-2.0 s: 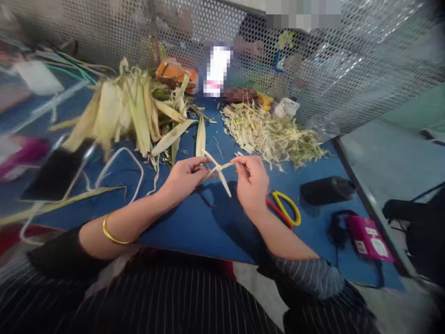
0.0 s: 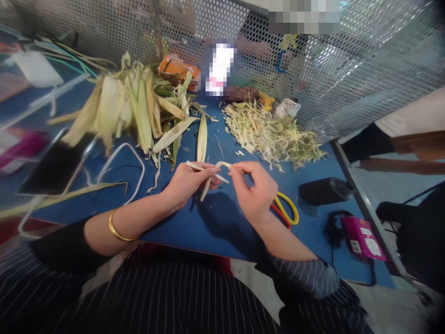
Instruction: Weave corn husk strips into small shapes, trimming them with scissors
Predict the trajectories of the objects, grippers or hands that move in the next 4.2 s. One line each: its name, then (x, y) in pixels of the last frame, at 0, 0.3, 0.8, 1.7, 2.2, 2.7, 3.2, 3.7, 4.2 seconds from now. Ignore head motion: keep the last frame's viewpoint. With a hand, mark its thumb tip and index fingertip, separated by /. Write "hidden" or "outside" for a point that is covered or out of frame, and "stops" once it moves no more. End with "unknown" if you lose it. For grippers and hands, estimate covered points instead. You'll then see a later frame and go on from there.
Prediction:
woven corn husk strips: (213, 173) (217, 169) (217, 182) (211, 168) (210, 169) (212, 169) (217, 172) (209, 168) (208, 167)
left hand: (221, 168)/(220, 171) (218, 165)/(222, 171) (220, 188)/(226, 190) (214, 169)/(216, 167) (218, 168)/(217, 168) (219, 172)/(219, 171) (220, 173)/(223, 171) (211, 167)/(216, 164) (213, 164)/(217, 163)
right hand: (235, 170)/(232, 170) (220, 180)/(214, 178) (215, 179)/(216, 169) (224, 175)/(221, 176) (223, 175)/(218, 174) (213, 186)/(206, 185) (221, 175)/(220, 179) (218, 181)/(212, 178) (213, 185)/(213, 175)

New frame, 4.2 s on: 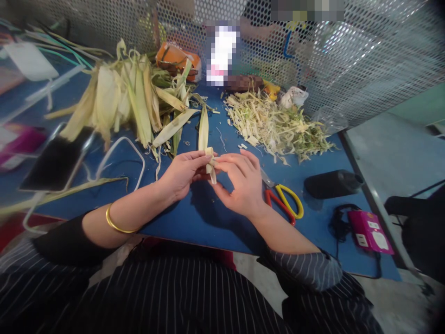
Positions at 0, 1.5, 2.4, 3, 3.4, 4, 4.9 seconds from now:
woven corn husk strips: (210, 161) (214, 160) (216, 162) (219, 164) (222, 165) (217, 162) (221, 165)
left hand: (215, 157)/(219, 157) (220, 159)/(221, 163) (224, 163)/(220, 162) (223, 165)/(223, 163) (227, 170)/(227, 165) (222, 162)/(219, 160) (227, 171)/(223, 161)
right hand: (215, 179)/(215, 169) (220, 177)/(210, 172) (225, 169)/(222, 168) (227, 168)/(226, 172) (226, 170)/(229, 176) (224, 173)/(221, 175) (225, 167)/(227, 166)

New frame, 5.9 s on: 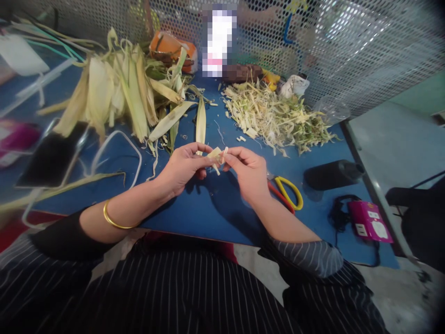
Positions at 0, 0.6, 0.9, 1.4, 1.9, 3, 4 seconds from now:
woven corn husk strips: (216, 156) (216, 155) (216, 155) (217, 158) (217, 160) (222, 178) (216, 163)
left hand: (220, 159)/(214, 154) (217, 161)/(213, 154) (219, 161)/(215, 154) (224, 158)/(217, 155) (224, 162)/(220, 158) (226, 185)/(225, 189) (222, 165)/(217, 172)

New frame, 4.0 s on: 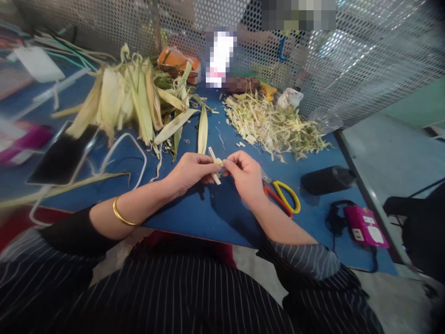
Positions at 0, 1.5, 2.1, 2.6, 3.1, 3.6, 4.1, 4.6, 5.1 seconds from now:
woven corn husk strips: (218, 165) (215, 157) (214, 158) (212, 160) (214, 158) (212, 160) (211, 156) (214, 163) (217, 168)
left hand: (223, 167)/(218, 174) (222, 162)/(219, 165) (221, 158)/(217, 162) (217, 154)/(215, 155) (218, 163)/(216, 156) (218, 162)/(215, 155) (215, 151)/(215, 149) (222, 163)/(217, 161) (223, 160)/(220, 169)
right hand: (225, 160)/(227, 165) (213, 176)/(204, 169) (216, 176)/(211, 176) (207, 188)/(205, 187) (210, 185)/(204, 185) (203, 191)/(203, 193) (223, 162)/(224, 163) (228, 163)/(227, 170) (226, 158)/(223, 161)

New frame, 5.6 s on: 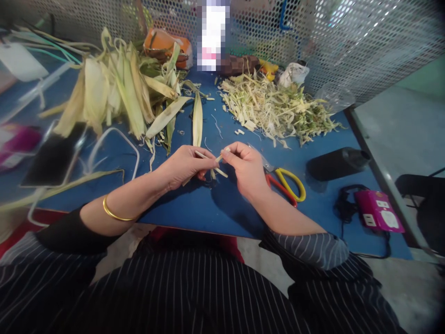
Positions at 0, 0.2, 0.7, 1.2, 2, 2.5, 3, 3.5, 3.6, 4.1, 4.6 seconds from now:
woven corn husk strips: (214, 164) (213, 166) (214, 167) (216, 171) (213, 160) (214, 163) (209, 150) (213, 153) (213, 152) (211, 151) (215, 162)
left hand: (222, 164)/(218, 167) (222, 166)/(218, 167) (219, 163)/(217, 170) (223, 170)/(220, 174) (220, 157)/(213, 166) (222, 164)/(211, 171) (212, 144)/(209, 155) (218, 155)/(215, 159) (217, 153)/(215, 155) (212, 145)/(214, 151) (220, 163)/(215, 167)
right hand: (222, 151)/(225, 157) (222, 151)/(224, 157) (216, 153)/(214, 155) (219, 153)/(222, 156) (217, 153)/(221, 157) (223, 150)/(225, 158) (222, 146)/(222, 158) (223, 154)/(224, 165) (225, 153)/(225, 164) (234, 138)/(221, 157) (222, 152)/(224, 159)

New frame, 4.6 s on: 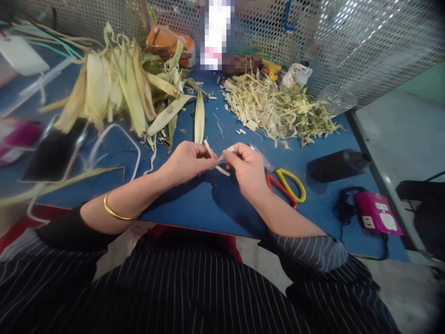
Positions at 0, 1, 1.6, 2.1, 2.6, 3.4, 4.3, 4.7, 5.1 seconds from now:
woven corn husk strips: (217, 161) (218, 174) (218, 162) (215, 151) (215, 149) (212, 153) (211, 146) stops
left hand: (222, 162)/(216, 166) (222, 176)/(213, 184) (224, 161)/(211, 172) (220, 151)/(218, 153) (220, 155)/(223, 149) (219, 152)/(220, 151) (212, 141)/(215, 145) (218, 154)/(215, 151) (219, 152)/(214, 153)

